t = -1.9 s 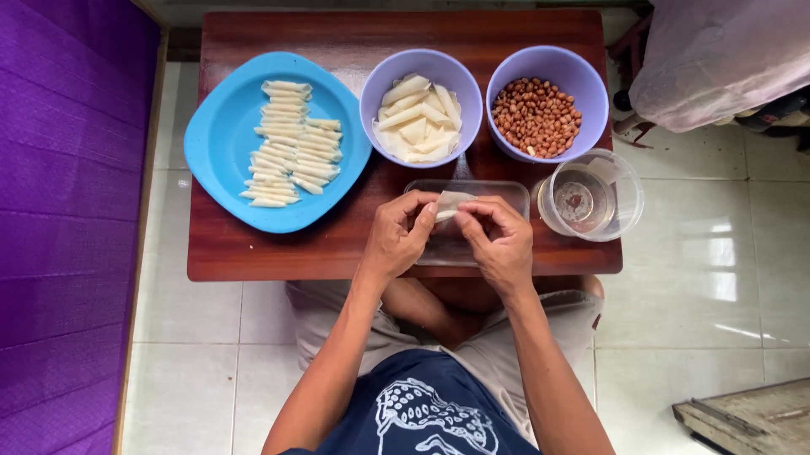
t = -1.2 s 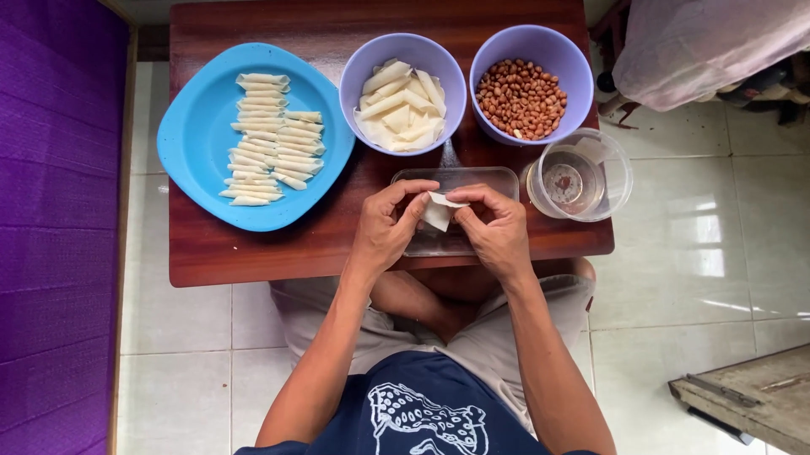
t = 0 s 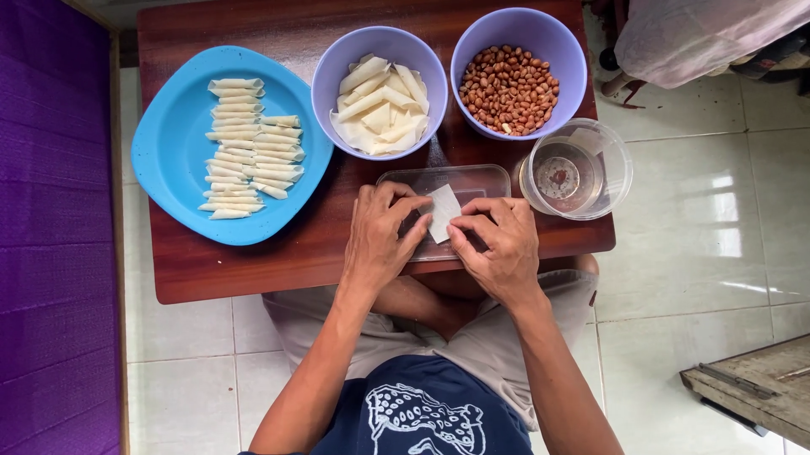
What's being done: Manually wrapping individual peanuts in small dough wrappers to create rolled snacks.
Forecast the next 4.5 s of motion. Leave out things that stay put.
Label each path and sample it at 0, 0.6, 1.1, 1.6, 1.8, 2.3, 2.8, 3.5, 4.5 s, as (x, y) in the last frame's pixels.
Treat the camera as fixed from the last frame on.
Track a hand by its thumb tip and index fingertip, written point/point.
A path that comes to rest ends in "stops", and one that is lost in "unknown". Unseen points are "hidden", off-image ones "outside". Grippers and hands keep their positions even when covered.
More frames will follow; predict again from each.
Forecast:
left hand: (429, 217)/(430, 204) (470, 158)/(491, 143) (490, 134)/(493, 122) (478, 115)/(489, 98) (482, 126)/(486, 99) (483, 114)/(493, 98) (481, 118)/(490, 101) (469, 130)/(473, 154) (397, 146)/(399, 115)
right hand: (447, 224)/(452, 226) (523, 131)/(514, 120) (502, 94)/(494, 87) (544, 89)/(539, 88) (510, 108)/(509, 107) (520, 99)/(508, 91) (502, 100)/(504, 100) (486, 135)/(481, 141) (500, 145)/(492, 147)

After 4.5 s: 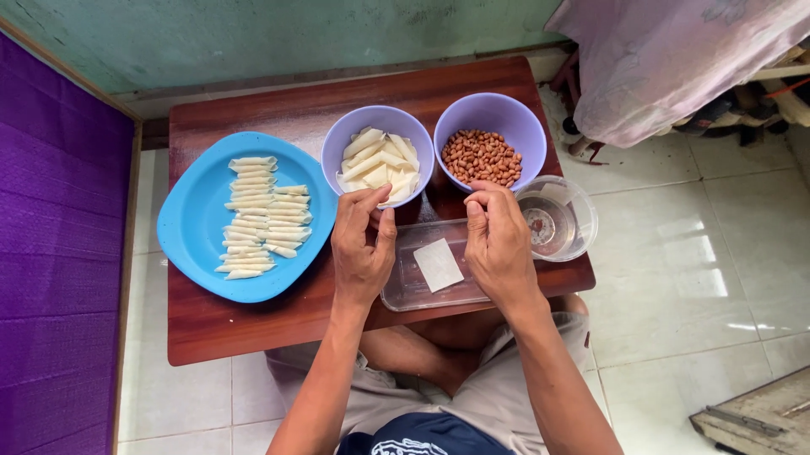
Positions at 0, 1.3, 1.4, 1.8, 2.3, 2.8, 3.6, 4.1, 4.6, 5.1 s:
small white square dough wrapper: (438, 265) (424, 273) (425, 272) (425, 272) (420, 271) (412, 275) (414, 279) (418, 271) (417, 266) (425, 260)
left hand: (389, 205)/(390, 180) (410, 265)/(409, 252) (409, 263)/(409, 250) (409, 261)/(410, 253) (411, 266)/(408, 262) (408, 269)/(410, 251) (413, 275)/(412, 251) (408, 271)/(409, 248) (408, 275)/(408, 245) (408, 278)/(411, 263)
right hand: (473, 199)/(467, 202) (432, 256)/(431, 257) (431, 256)/(430, 256) (433, 252)/(431, 255) (427, 249)/(424, 252) (435, 251)/(428, 252) (425, 273)/(422, 271) (434, 261)/(429, 261) (421, 246)/(419, 245) (448, 255)/(447, 253)

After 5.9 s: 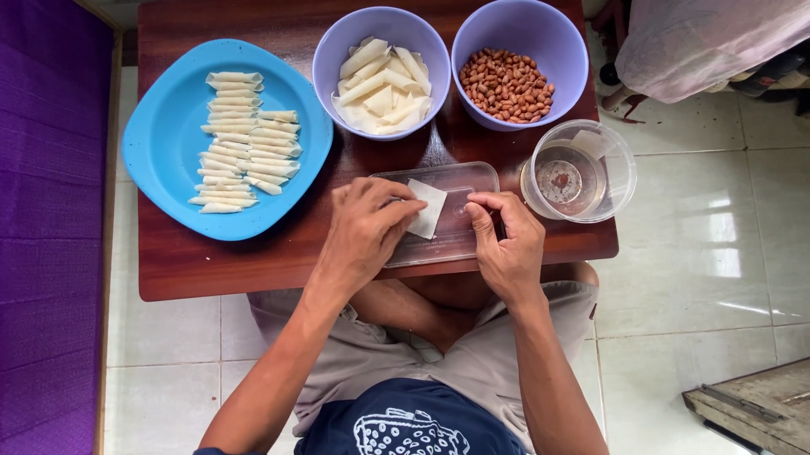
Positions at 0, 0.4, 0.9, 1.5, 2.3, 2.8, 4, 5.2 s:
single peanut: (464, 207) (431, 229) (423, 231) hidden hidden hidden hidden hidden
left hand: (415, 209)/(424, 210) (416, 236)/(417, 225) (417, 231)/(413, 223) (421, 231)/(419, 226) (420, 227)/(418, 226) (420, 226)/(420, 219) stops
right hand: (468, 202)/(468, 201) (433, 225)/(432, 222) (427, 232)/(424, 222) (428, 224)/(428, 223) (428, 230)/(425, 227) (429, 225)/(427, 222) (423, 228)/(419, 224) (432, 227)/(426, 219)

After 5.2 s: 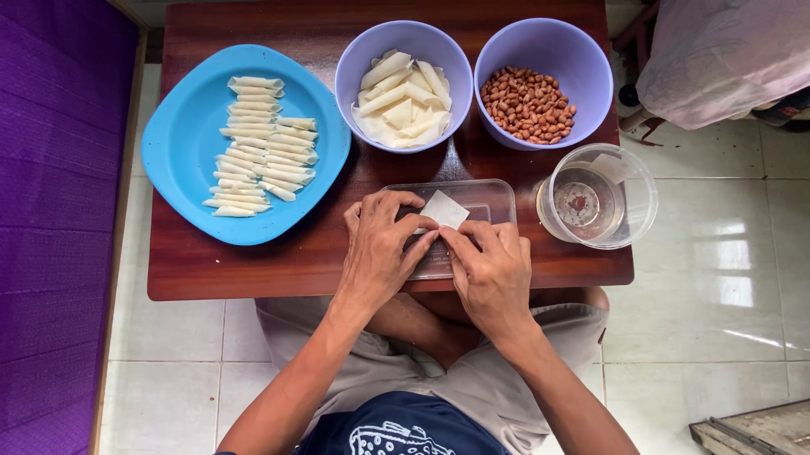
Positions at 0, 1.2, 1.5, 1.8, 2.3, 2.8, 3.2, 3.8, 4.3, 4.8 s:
small white square dough wrapper: (443, 211) (444, 207) (442, 208) (439, 208) (438, 215) (452, 220) (440, 221) (431, 221) (419, 222) (433, 228)
left hand: (435, 233)/(432, 231) (437, 227)/(433, 221) (436, 227)/(434, 221) (438, 227)/(432, 224) (458, 236)/(449, 215) (458, 234)/(448, 226) (455, 236)/(438, 216) (444, 235)/(436, 210) (442, 229)/(428, 217) (441, 243)/(424, 236)
right hand: (448, 241)/(442, 232) (444, 234)/(441, 221) (446, 229)/(441, 219) (443, 224)/(443, 223) (449, 223)/(449, 221) (461, 231)/(449, 231) (455, 236)/(434, 224) (444, 221)/(412, 234) (449, 222)/(427, 205) (449, 238)/(433, 230)

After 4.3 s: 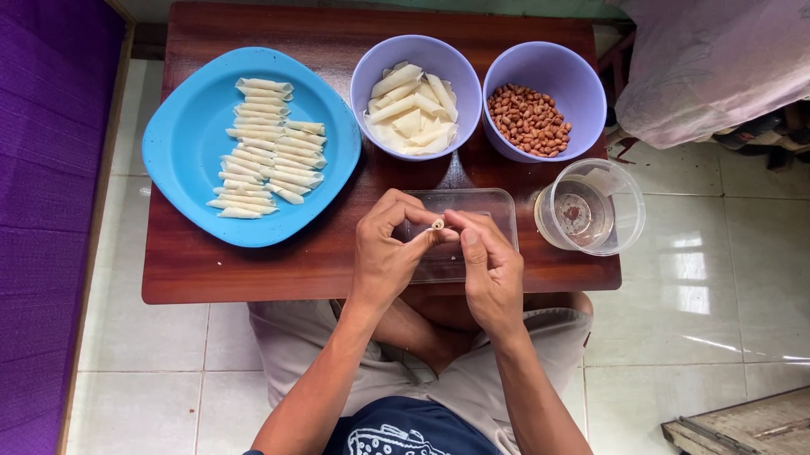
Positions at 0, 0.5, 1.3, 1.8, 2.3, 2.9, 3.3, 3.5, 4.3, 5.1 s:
small white square dough wrapper: (434, 227) (446, 234) (468, 238) (449, 241) (438, 242) (448, 239) (454, 229) (456, 230) (456, 234) (454, 237)
left hand: (455, 234)/(442, 222) (452, 248)/(437, 241) (483, 269)/(492, 225) (462, 266)/(465, 234) (453, 259)/(460, 237) (446, 243)/(453, 234) (439, 233)/(442, 226) (442, 234)/(445, 227) (441, 234)/(445, 230) (441, 237)/(447, 234)
right hand: (464, 228)/(442, 211) (463, 243)/(447, 236) (469, 248)/(456, 255) (455, 247)/(445, 258) (449, 246)/(441, 247) (452, 243)/(448, 237) (482, 226)/(480, 220) (452, 242)/(461, 218) (474, 233)/(473, 229) (452, 244)/(452, 238)

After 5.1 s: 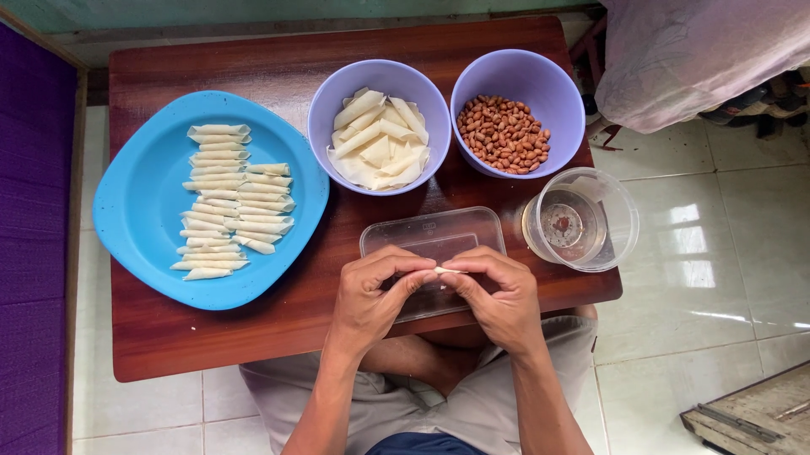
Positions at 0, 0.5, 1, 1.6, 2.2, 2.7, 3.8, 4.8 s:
small white square dough wrapper: (443, 270) (444, 270) (447, 266) (442, 271) (428, 273) (381, 259) (247, 154) hidden
left hand: (430, 273)/(435, 269) (433, 272)/(439, 268) (432, 274)/(437, 266) (436, 276)/(441, 269) (438, 278)/(440, 267) (379, 266)/(383, 258) (234, 170)/(239, 151) (270, 171)/(277, 148)
right hand: (442, 276)/(441, 270) (445, 274)/(445, 270) (475, 263)/(472, 260) (440, 277)/(438, 267) (446, 277)/(443, 274) (393, 264)/(383, 265) (246, 143)/(275, 156) (385, 107)/(365, 88)

